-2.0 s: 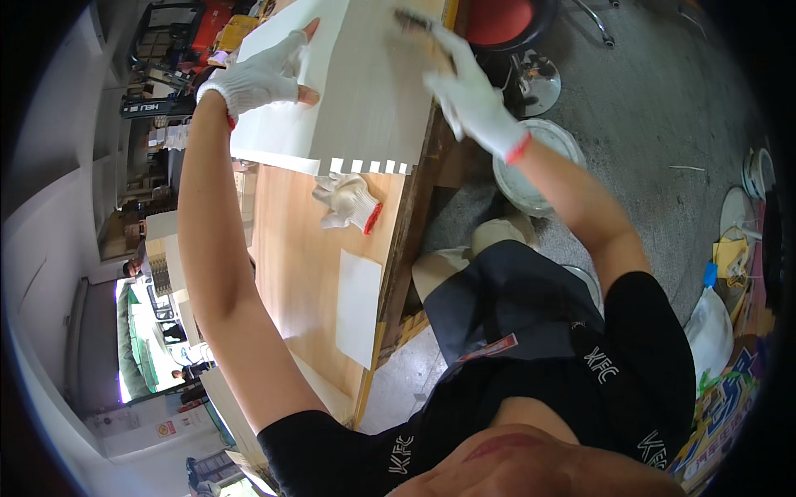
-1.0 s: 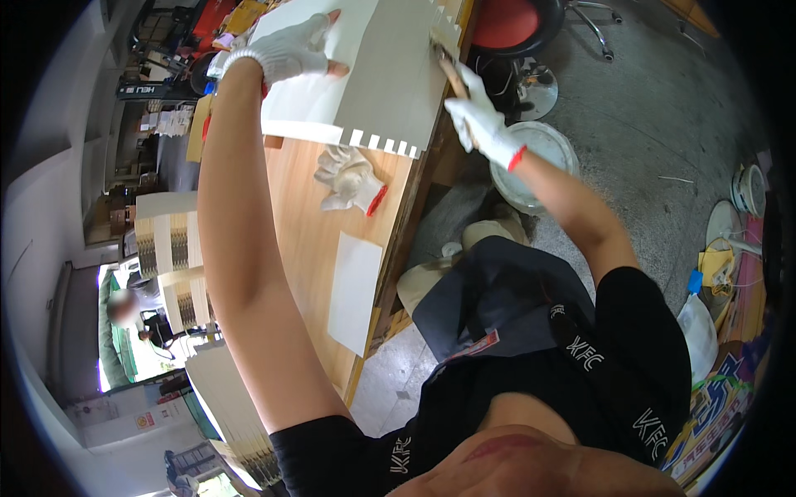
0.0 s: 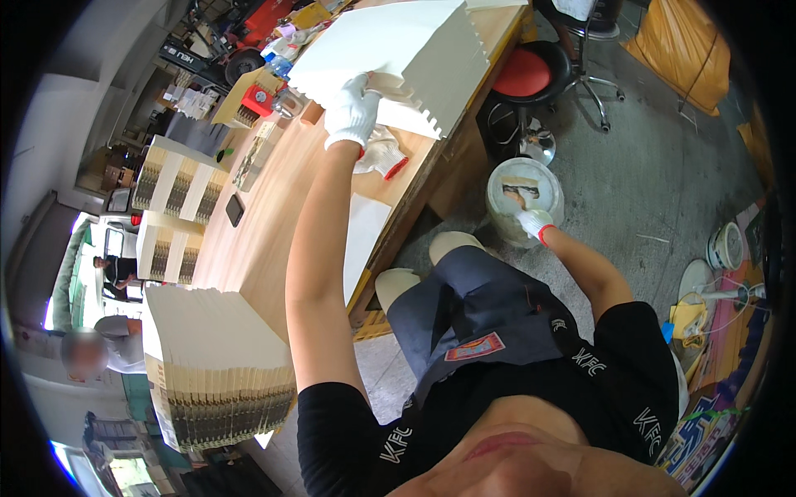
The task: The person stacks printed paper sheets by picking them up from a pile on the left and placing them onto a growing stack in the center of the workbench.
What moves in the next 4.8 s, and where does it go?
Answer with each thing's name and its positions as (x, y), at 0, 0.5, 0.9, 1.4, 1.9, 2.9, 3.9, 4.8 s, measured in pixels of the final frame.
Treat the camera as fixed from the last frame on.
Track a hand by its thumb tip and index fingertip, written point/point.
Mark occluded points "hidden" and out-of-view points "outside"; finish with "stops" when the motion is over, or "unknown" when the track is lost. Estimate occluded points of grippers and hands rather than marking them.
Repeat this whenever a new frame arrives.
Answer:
wooden-handled glue brush: (520, 195) (519, 197) (518, 212) stops
paper bundle with printed flap: (374, 47) (362, 54) (364, 55) (351, 114) (308, 245) (314, 261) (319, 262) (321, 261)
left hand: (372, 91)/(369, 76) (366, 112)/(365, 98) (358, 58)/(364, 57) (272, 162)/(287, 155) (298, 295)/(294, 284) (338, 327)/(319, 329) stops
right hand: (515, 209)/(520, 202) (500, 212)/(504, 193) (492, 232)/(487, 219) (416, 181)/(407, 184) (330, 204)/(351, 201) (376, 242)/(360, 205) stops

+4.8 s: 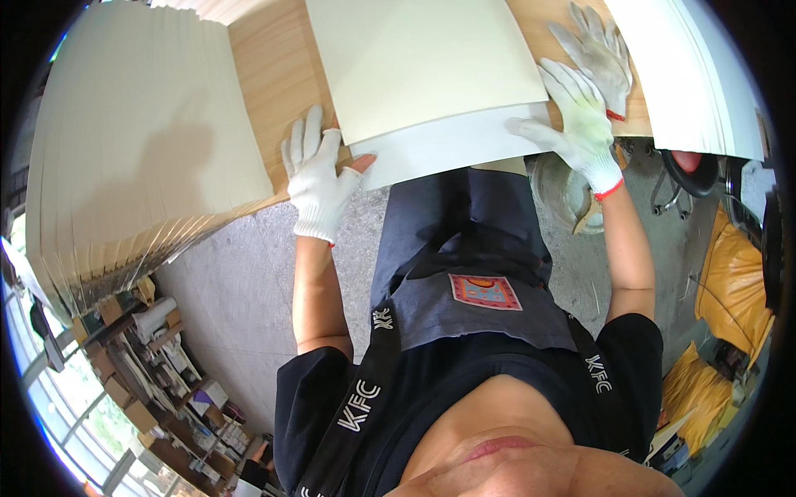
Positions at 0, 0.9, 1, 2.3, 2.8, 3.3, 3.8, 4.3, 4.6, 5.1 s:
spare white glove with red cuff: (601, 60) (601, 60) (601, 60) (601, 60) (586, 47) (417, 143) (364, 149) (593, 72) (605, 102) (605, 102)
paper bundle with printed flap: (425, 67) (422, 56) (421, 55) (431, 42) (420, 19) (471, 38) (442, 34) (422, 25) (418, 40) (404, 25)
left hand: (368, 159)/(336, 131) (394, 171)/(395, 123) (393, 171)/(395, 124) (382, 105)/(400, 59) (383, 105)/(474, 86) (476, 92)/(461, 83) (467, 95)/(456, 75) (434, 84)/(462, 71) (408, 157)/(407, 137) (371, 88)/(379, 80)
right hand: (519, 123)/(545, 66) (526, 113)/(543, 65) (529, 110)/(544, 64) (479, 83)/(490, 62) (585, 62)/(585, 44) (437, 126)/(416, 117) (383, 132)/(373, 130) (592, 70)/(589, 43) (531, 90)/(505, 63) (545, 20)/(528, 10)

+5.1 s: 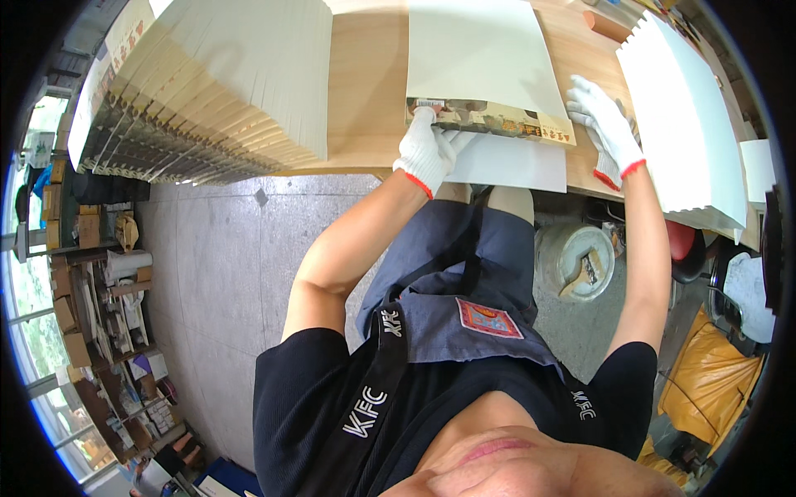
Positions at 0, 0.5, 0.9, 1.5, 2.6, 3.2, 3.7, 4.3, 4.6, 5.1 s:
paper bundle with printed flap: (479, 68) (492, 41) outside outside (148, 4) stops
paper bundle with printed flap: (696, 118) (696, 118) (696, 118) (696, 118) (717, 144) (707, 122) (540, 72) (482, 91) (482, 99) (479, 97)
left hand: (438, 107)/(444, 104) (415, 78)/(417, 70) (56, 134)/(72, 87) (89, 113)/(106, 107) (679, 127)/(681, 145) (698, 107)/(694, 115) (442, 40)/(452, 43) (414, 148)/(391, 112) (422, 166)/(401, 128) (420, 165)/(402, 129)
right hand: (578, 96)/(568, 87) (582, 64)/(565, 53) unknown

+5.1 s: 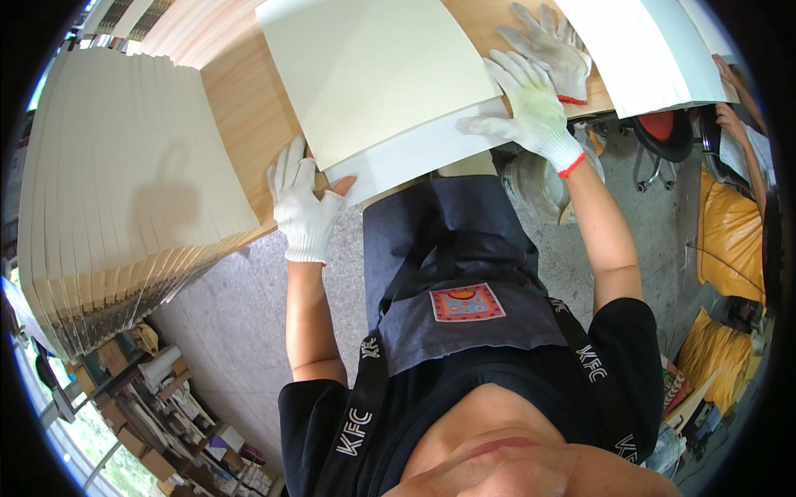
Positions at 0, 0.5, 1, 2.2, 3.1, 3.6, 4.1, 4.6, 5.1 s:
spare white glove with red cuff: (553, 52) (553, 52) (553, 52) (553, 52) (553, 52) (553, 52) (465, 93) (316, 196) (501, 70)
paper bundle with printed flap: (377, 77) (378, 81) (378, 78) (368, 68) (367, 60) (379, 46) (370, 55) (423, 56) (371, 48)
left hand: (351, 180)/(315, 153) (354, 178)/(311, 146) (351, 178)/(311, 148) (364, 173)/(368, 150) (342, 129)/(327, 139) (343, 116)/(398, 87) (373, 115)/(418, 79) (451, 90)/(433, 65) (392, 106)/(417, 83)
right hand: (471, 125)/(493, 58) (473, 124)/(492, 58) (470, 122)/(492, 57) (461, 111)/(455, 91) (436, 90)/(453, 79) (438, 81)/(448, 69) (495, 93)/(472, 78) (327, 164)/(320, 161) (523, 80)/(513, 64)

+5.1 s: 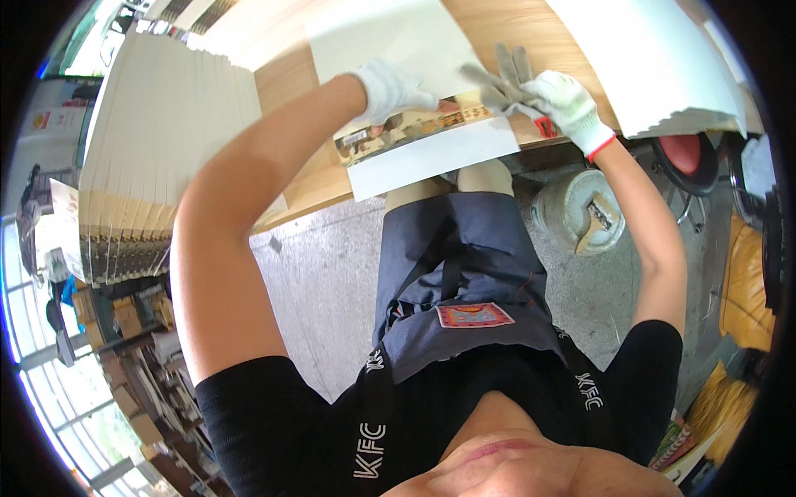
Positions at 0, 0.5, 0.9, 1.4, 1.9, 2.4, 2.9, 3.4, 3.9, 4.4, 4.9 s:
spare white glove with red cuff: (515, 92) (550, 63) stops
paper bundle with printed flap: (396, 68) (395, 68) (391, 54) (342, 25) (54, 154) (88, 146) (75, 158) stops
paper bundle with printed flap: (690, 56) (690, 56) (690, 56) (690, 56) (690, 56) (690, 56) (690, 56) (660, 24) (655, 18) outside (410, 73)
left hand: (411, 120)/(437, 102) (356, 162)/(364, 152) (348, 119)/(360, 114) (260, 126)/(262, 107) (48, 267)/(47, 243) (77, 239)/(89, 227) (127, 220)/(88, 168) (629, 27)/(650, 59) (636, 7)/(633, 22) outside (325, 105)/(331, 94)
right hand: (535, 101)/(524, 86) (492, 116)/(466, 101) (473, 49)/(468, 46) outside unknown

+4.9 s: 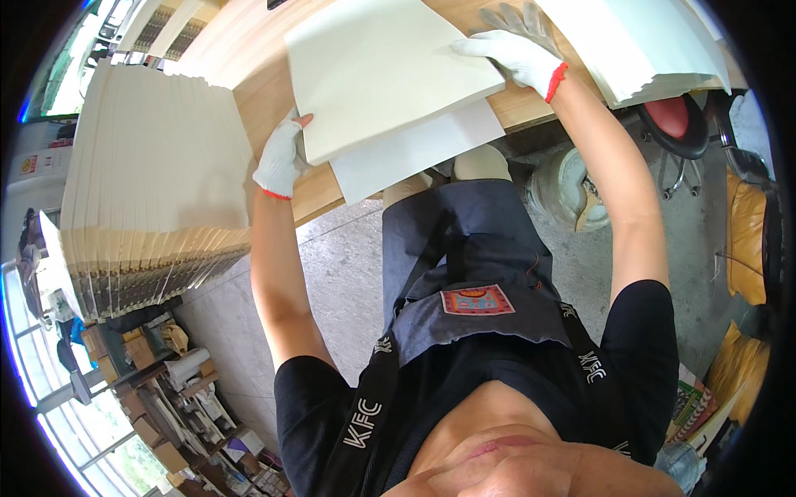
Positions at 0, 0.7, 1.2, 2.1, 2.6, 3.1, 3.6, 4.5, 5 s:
spare white glove with red cuff: (522, 27) (522, 27) (522, 27) (522, 27) (522, 27) (522, 27) (522, 27) (522, 27) (513, 46)
paper bundle with printed flap: (386, 72) (370, 91) (368, 93) (368, 94) (373, 95) (372, 90) (364, 83) (375, 79) (375, 70)
left hand: (305, 115)/(309, 103) (353, 180)/(321, 160) (355, 181)/(325, 166) (353, 182)/(325, 162) (355, 181)/(326, 165) (383, 193)/(367, 145) (368, 167)/(369, 142) (349, 136)/(356, 99) (362, 129)/(411, 104)
right hand: (457, 40)/(468, 32) (469, 110)/(484, 64) (465, 118)/(476, 67) (469, 121)/(478, 70) (469, 121)/(479, 71) (468, 118)/(481, 69) (443, 104)/(443, 91) (426, 99)/(446, 86) (525, 47)/(522, 35)

